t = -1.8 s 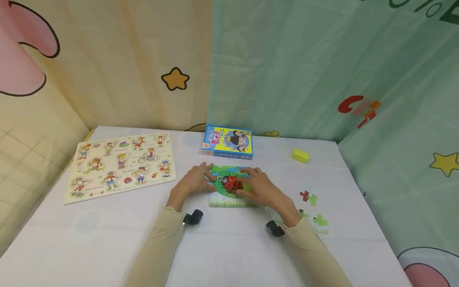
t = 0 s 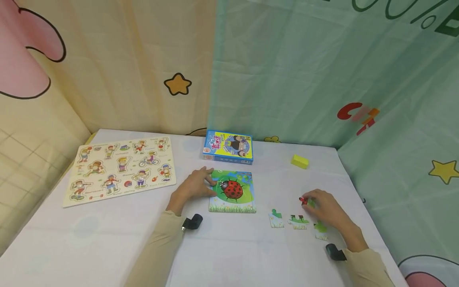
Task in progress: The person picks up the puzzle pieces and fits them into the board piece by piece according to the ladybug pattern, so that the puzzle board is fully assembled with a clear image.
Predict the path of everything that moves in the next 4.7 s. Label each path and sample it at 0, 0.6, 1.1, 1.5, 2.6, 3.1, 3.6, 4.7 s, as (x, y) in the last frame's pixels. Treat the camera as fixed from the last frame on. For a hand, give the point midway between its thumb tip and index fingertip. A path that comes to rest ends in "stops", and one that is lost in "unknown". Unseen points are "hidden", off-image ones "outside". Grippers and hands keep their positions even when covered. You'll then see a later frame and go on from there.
red and green puzzle piece: (307, 202) (275, 191) (251, 192) (244, 191) (242, 190) (243, 190) (247, 190) (247, 190)
right hand: (302, 203) (268, 195) (244, 195) (237, 196) (237, 197) (237, 196) (243, 192) (273, 221)

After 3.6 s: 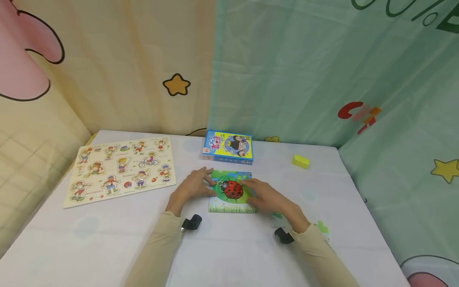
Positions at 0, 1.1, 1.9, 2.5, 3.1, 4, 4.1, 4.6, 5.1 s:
dark green leaf and grass corner puzzle piece: hidden (276, 219) (260, 212) (225, 203) (216, 205) (214, 207) (214, 207) (220, 205) (220, 205)
right hand: (242, 192) (272, 222) (256, 216) (221, 205) (215, 207) (214, 206) (215, 206) (228, 210) (261, 212)

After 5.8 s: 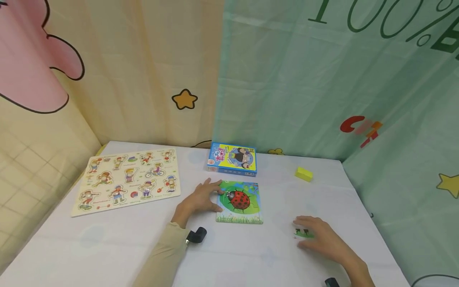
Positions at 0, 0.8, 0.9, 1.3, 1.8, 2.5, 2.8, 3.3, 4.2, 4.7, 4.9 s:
grass puzzle piece with black ladybug legs: (303, 234) (302, 233) (303, 233) (297, 232) (282, 225) (258, 215) (244, 213) (235, 213) stops
right hand: (294, 236) (296, 237) (296, 237) (290, 235) (274, 228) (250, 219) (237, 218) (227, 217) (226, 218) (229, 216) (230, 216)

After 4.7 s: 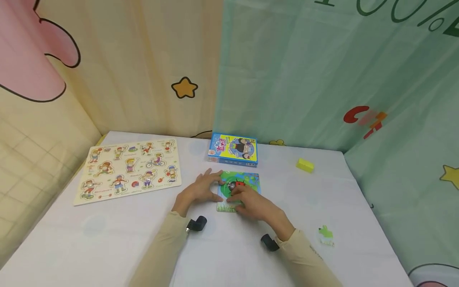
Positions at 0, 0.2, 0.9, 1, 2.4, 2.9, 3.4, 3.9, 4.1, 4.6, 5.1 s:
light green and white corner puzzle piece: (326, 235) (326, 235) (326, 235) (326, 235) (326, 235) (326, 236) (326, 236) (326, 237) (326, 237) (324, 236) (303, 223)
right hand: (229, 207) (230, 207) (235, 207) (235, 208) (239, 209) (268, 214) (302, 225) (320, 239) (323, 241) (320, 239) (300, 226)

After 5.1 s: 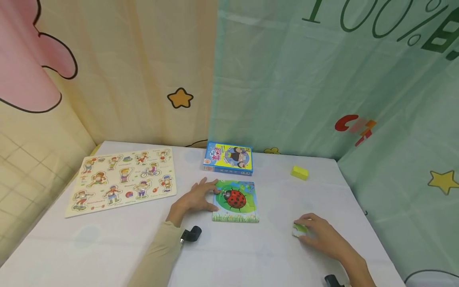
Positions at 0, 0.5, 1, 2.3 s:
light green and white corner puzzle piece: (299, 230) (277, 217) (255, 210) (250, 211)
right hand: (296, 233) (274, 219) (253, 214) (246, 216)

